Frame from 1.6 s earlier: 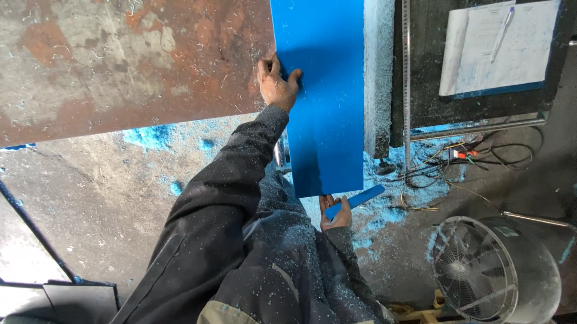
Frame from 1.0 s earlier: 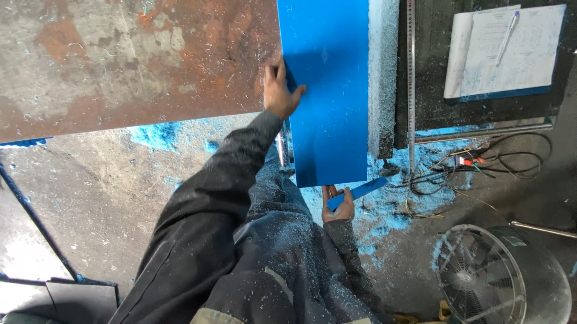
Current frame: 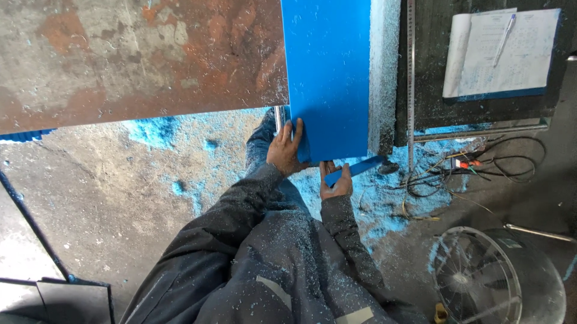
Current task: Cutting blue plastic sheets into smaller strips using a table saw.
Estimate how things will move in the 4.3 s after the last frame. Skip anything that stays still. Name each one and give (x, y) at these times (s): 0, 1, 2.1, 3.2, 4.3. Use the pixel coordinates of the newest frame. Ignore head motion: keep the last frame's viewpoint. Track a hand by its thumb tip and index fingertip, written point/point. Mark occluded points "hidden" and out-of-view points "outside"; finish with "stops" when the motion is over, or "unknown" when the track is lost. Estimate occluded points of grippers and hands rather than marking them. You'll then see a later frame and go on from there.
blue plastic sheet: (328, 81) (322, 62) (324, 40) (331, 16) outside
blue plastic push stick: (353, 170) (357, 153) (358, 113) (363, 109) (363, 71)
left hand: (311, 164)/(300, 120) (299, 120)/(288, 65) (301, 86)/(298, 50) (305, 77)/(295, 28) (303, 44)/outside
right hand: (349, 167)/(343, 162) (357, 185)/(351, 198) (356, 147)/(353, 163) (362, 140)/(358, 156) (361, 104)/(356, 123)

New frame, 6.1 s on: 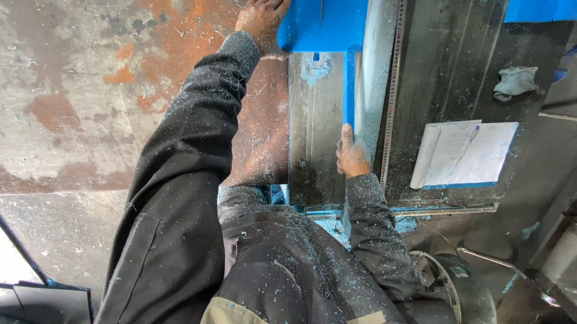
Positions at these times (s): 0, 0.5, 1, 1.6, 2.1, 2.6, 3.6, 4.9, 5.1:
blue plastic sheet: (321, 25) (312, 4) outside outside (227, 114) (251, 174) (327, 217) (337, 192) (337, 190)
blue plastic push stick: (349, 92) (356, 62) outside (415, 116) (296, 182) (265, 220) (364, 307) (353, 271) (353, 268)
right hand: (345, 126)/(341, 147) (354, 95)/(348, 118) outside/(376, 29) (411, 156)/(386, 167) (300, 217)/(302, 215) (272, 252)/(276, 237) (352, 310)/(346, 296) (347, 271)/(339, 264) (347, 269)/(339, 263)

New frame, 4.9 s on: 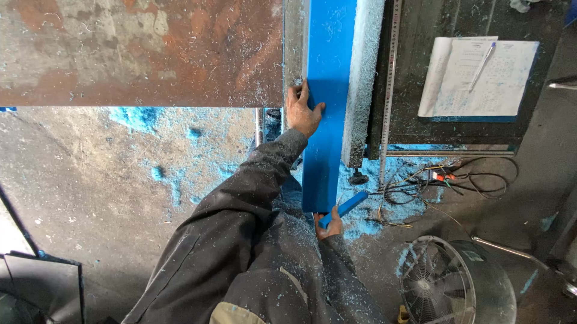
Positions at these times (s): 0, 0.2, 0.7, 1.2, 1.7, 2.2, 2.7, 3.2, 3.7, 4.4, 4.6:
blue plastic sheet: (326, 106) (327, 105) (326, 101) (327, 100) (325, 98) (323, 94) (324, 91) (325, 87) (323, 80) (328, 71) (328, 72)
blue plastic push stick: (344, 209) (345, 206) (344, 207) (342, 207) (339, 204) (335, 201) (335, 194) (335, 191) (331, 185) (332, 174) (334, 171)
left hand: (323, 104)/(305, 79) (323, 100)/(305, 74) (324, 97)/(306, 70) (324, 93)/(305, 67) (322, 85)/(304, 58) (321, 78)/(303, 51) (319, 106)/(300, 76) (321, 111)/(302, 87) (321, 96)/(302, 71) (320, 122)/(303, 82) (313, 151)/(304, 107)
right hand: (337, 206)/(330, 204) (338, 204)/(331, 203) (337, 203)/(330, 202) (334, 205)/(324, 203) (334, 200)/(325, 198) (335, 197)/(326, 192) (337, 191)/(329, 187) (338, 188)/(328, 182) (340, 176)/(326, 169) (344, 167)/(329, 155) (346, 165)/(330, 152)

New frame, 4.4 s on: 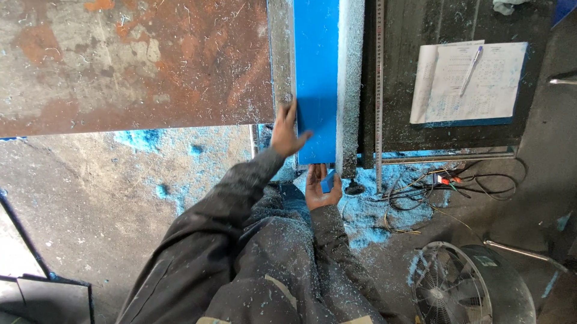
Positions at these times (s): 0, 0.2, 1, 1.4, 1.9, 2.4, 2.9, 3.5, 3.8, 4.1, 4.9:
blue plastic sheet: (316, 81) (317, 82) (318, 91) (317, 90) (317, 77) (321, 52) (321, 40) (324, 14) outside outside outside
blue plastic push stick: (328, 183) (329, 179) (375, 228) (324, 188) (327, 160) (329, 148) (329, 142) (332, 121) (328, 102) (328, 93) (328, 61)
left hand: (311, 133)/(291, 94) (306, 162)/(294, 119) (307, 151)/(295, 111) (309, 133)/(294, 93) (307, 119)/(295, 75) (311, 111)/(296, 70) (286, 155)/(276, 128) (225, 193)/(218, 189) (234, 177)/(228, 173) (235, 170)/(229, 166) (235, 170)/(230, 169)
right hand: (340, 175)/(324, 163) (341, 173)/(325, 161) (372, 258)/(351, 251) (330, 216)/(324, 225) (326, 190)/(318, 199) (327, 176)/(320, 189) (326, 170)/(318, 182) (329, 149)/(322, 162) (325, 130)/(317, 145) (325, 119)/(317, 136) (326, 87)/(319, 109)

